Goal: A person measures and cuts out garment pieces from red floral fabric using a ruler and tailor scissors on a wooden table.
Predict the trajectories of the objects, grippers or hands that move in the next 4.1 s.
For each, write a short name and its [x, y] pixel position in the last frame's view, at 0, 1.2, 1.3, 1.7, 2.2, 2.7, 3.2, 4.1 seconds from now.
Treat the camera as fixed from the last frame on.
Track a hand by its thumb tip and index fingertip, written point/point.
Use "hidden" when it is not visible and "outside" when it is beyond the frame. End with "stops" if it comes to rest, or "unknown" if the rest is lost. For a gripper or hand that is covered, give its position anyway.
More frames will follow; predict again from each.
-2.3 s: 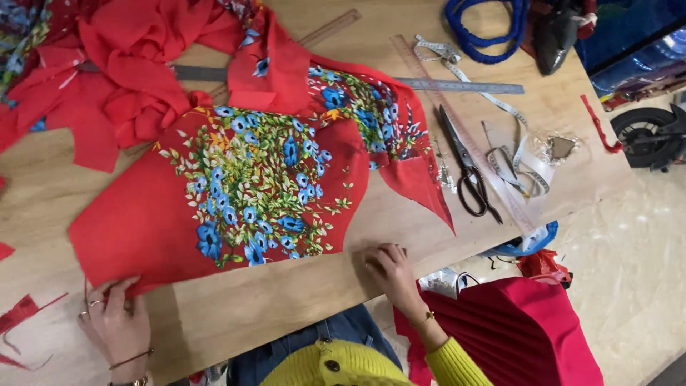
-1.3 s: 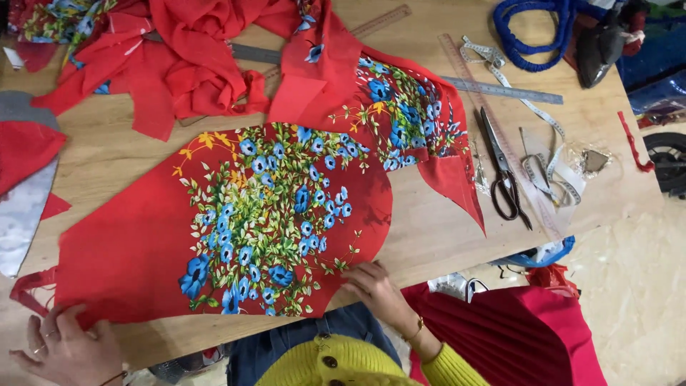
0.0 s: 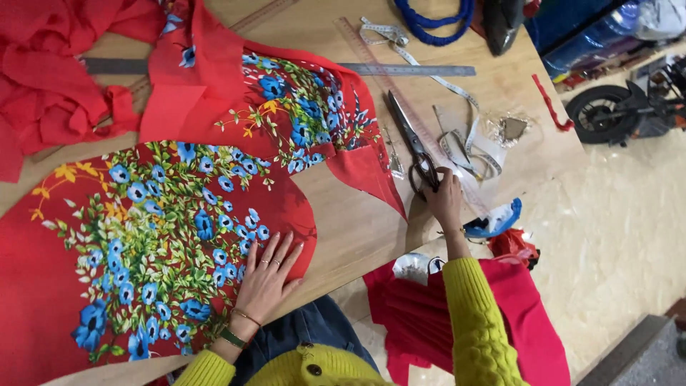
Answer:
cut red floral sleeve piece: [139, 255] [123, 266] [122, 265] [119, 263] [121, 260] [121, 262] [121, 262] [133, 257]
black-handled tailor scissors: [418, 153] [337, 329] [333, 326] [321, 305] [323, 305] [329, 301] [329, 298] [360, 303]
left hand: [304, 279]/[303, 243] [303, 264]/[306, 262] [303, 265]/[306, 262] [302, 266]/[305, 265] [302, 265]/[305, 264] [302, 266]/[305, 265] [302, 265]/[304, 264] [288, 233]/[292, 202]
right hand: [427, 188]/[438, 170] [356, 337]/[328, 326] [352, 334]/[324, 332] [328, 306]/[314, 314] [330, 303]/[329, 324] [334, 299]/[327, 312] [334, 295]/[335, 318] [371, 306]/[356, 321]

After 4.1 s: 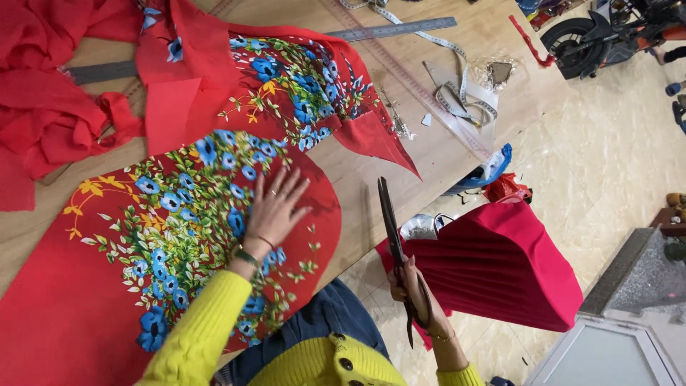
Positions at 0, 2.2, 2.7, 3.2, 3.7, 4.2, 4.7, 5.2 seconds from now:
cut red floral sleeve piece: [171, 257] hidden [176, 249] [367, 124] [399, 22] stops
black-handled tailor scissors: [398, 255] [432, 86] [393, 80] stops
large red floral fabric: [230, 80] [230, 80] [230, 80] [230, 80] [237, 107] [249, 107] [250, 146] [232, 140]
right hand: [408, 257]/[395, 273] [420, 120]/[433, 95] [287, 291]/[262, 256] [437, 33]/[422, 22] [374, 61]/[400, 32] [364, 99]/[372, 96] [432, 85]/[409, 79] [333, 144]/[318, 142]

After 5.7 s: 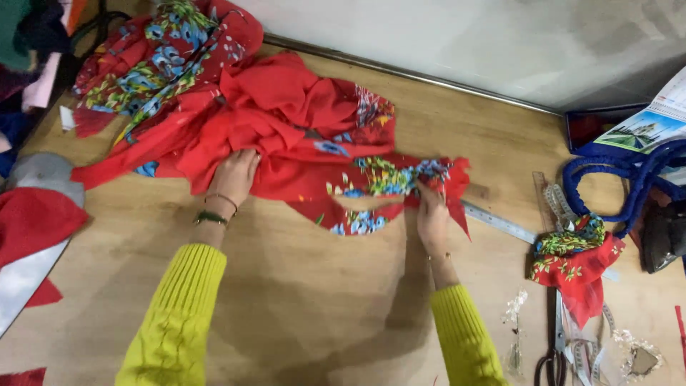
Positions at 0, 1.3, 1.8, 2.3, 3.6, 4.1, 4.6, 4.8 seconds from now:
large red floral fabric: [322, 155] [379, 303] [350, 183] [362, 160] [324, 270] [324, 278] [332, 239] [329, 238]
left hand: [262, 159]/[254, 162] [140, 365]/[161, 343] [127, 109]/[145, 119] outside outside [165, 292]/[157, 288] [248, 178]/[237, 159] [230, 169]/[222, 161]

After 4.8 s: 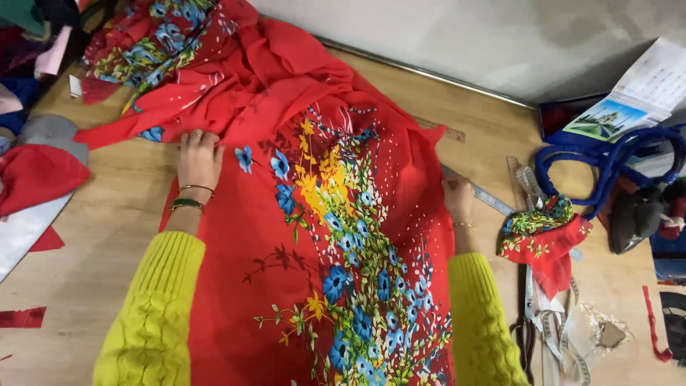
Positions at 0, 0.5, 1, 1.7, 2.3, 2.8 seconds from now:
large red floral fabric: [316, 220] [318, 223] [312, 221] [314, 232] [307, 243] [305, 242]
left hand: [222, 149]/[215, 141] [208, 138]/[202, 134] [225, 219]/[206, 195] [223, 333]/[200, 301] [197, 332]/[172, 306] [172, 335]/[141, 308]
right hand: [443, 181]/[448, 179] [476, 187]/[478, 187] [458, 248]/[470, 239] [445, 356]/[459, 338] stops

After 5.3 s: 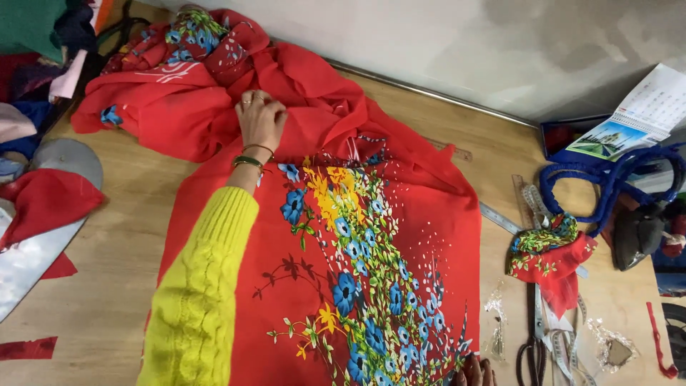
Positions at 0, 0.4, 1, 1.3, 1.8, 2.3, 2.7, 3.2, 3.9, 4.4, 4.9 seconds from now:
large red floral fabric: [322, 231] [324, 230] [324, 232] [317, 233] [317, 232] [323, 237] [319, 243] [319, 253] [317, 246] stops
left hand: [285, 114]/[283, 112] [263, 86]/[262, 82] [321, 214]/[323, 183] [353, 228]/[354, 199] [351, 230]/[353, 198] [332, 284]/[329, 246] [253, 371]/[238, 333] [228, 335]/[211, 301] [228, 335]/[213, 297] [221, 336]/[201, 302] [240, 343]/[221, 308]

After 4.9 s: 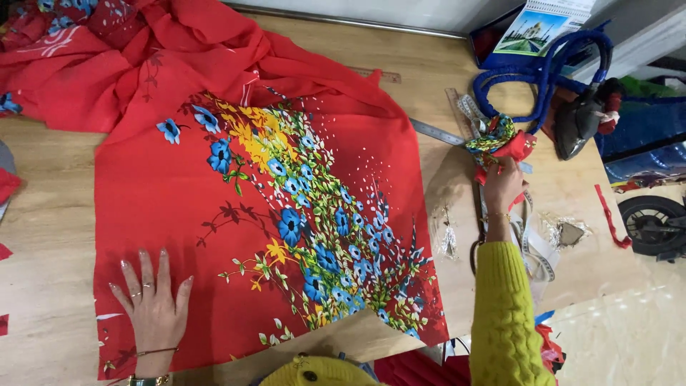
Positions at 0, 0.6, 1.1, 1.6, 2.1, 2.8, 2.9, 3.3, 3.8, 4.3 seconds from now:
cut red floral sleeve piece: [501, 148] [585, 127] [482, 172] [341, 235] [344, 240] [329, 244] [327, 244] [354, 279] [288, 226] [282, 219]
left hand: [190, 282]/[162, 254] [236, 269]/[213, 236] [309, 257]/[292, 228] [271, 250]/[272, 252] [273, 274]/[275, 275] [300, 267]/[259, 236] [309, 258]/[279, 225] [191, 278]/[203, 251] [125, 177]/[131, 153] [173, 159]/[174, 147]
right hand: [498, 167]/[492, 163] outside [624, 114]/[624, 109] [424, 182]/[418, 177] [436, 199]/[433, 191] [386, 229]/[383, 227] [380, 239]/[377, 237] [482, 259]/[479, 250] [392, 147]/[394, 142] [345, 140]/[342, 133]

